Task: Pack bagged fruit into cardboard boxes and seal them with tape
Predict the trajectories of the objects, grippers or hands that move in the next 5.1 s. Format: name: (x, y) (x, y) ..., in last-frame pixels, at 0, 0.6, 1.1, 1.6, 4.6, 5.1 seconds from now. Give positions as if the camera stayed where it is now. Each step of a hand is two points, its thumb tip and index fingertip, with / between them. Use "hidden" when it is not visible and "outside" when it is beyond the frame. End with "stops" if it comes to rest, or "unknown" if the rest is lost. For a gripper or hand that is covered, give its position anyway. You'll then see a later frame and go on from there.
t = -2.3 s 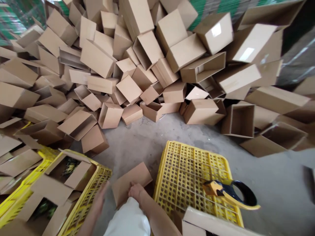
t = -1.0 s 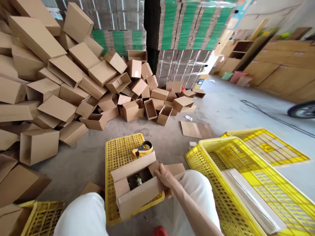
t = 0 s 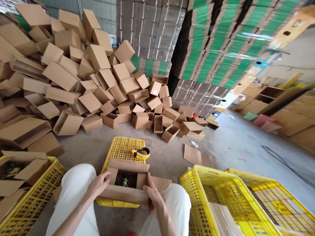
left hand: (107, 178)/(111, 174) (115, 193)/(109, 169) (103, 173)/(105, 163) unknown
right hand: (144, 185)/(147, 171) (138, 188)/(148, 172) (151, 175)/(149, 168) (146, 177)/(147, 168) unknown

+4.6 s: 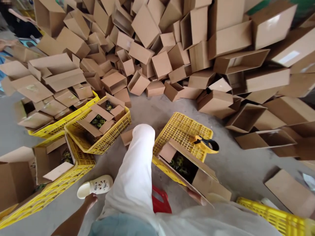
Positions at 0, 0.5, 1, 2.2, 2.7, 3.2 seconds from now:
cardboard box of bagged fruit: (186, 170) (186, 170) (186, 170) (189, 165) (186, 165) (190, 165)

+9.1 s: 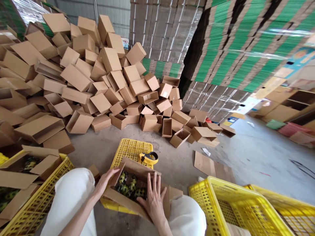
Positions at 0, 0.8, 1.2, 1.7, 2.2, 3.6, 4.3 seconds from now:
cardboard box of bagged fruit: (133, 189) (133, 192) (133, 192) (133, 191) (134, 192) (131, 201) (134, 196)
right hand: (140, 195)/(148, 177) (148, 190)/(145, 191) (151, 183)/(156, 176) (150, 187)/(156, 175) (152, 184)/(156, 172) (158, 216)/(153, 188) (150, 198)/(150, 182)

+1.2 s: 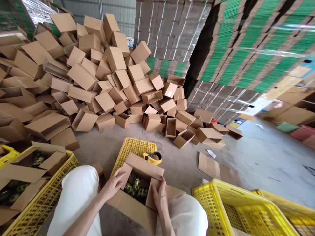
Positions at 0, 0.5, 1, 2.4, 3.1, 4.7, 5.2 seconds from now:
cardboard box of bagged fruit: (137, 191) (137, 191) (137, 191) (135, 200) (137, 196) (133, 196) (135, 196)
left hand: (120, 182)/(127, 174) (120, 182)/(127, 173) (121, 184)/(125, 174) (124, 180)/(127, 173) (125, 173)/(127, 170) unknown
right hand: (155, 183)/(160, 176) (153, 187)/(159, 175) (156, 185)/(159, 173) (162, 217)/(156, 189) (153, 198)/(153, 182) (151, 205)/(151, 187) (151, 201)/(150, 184)

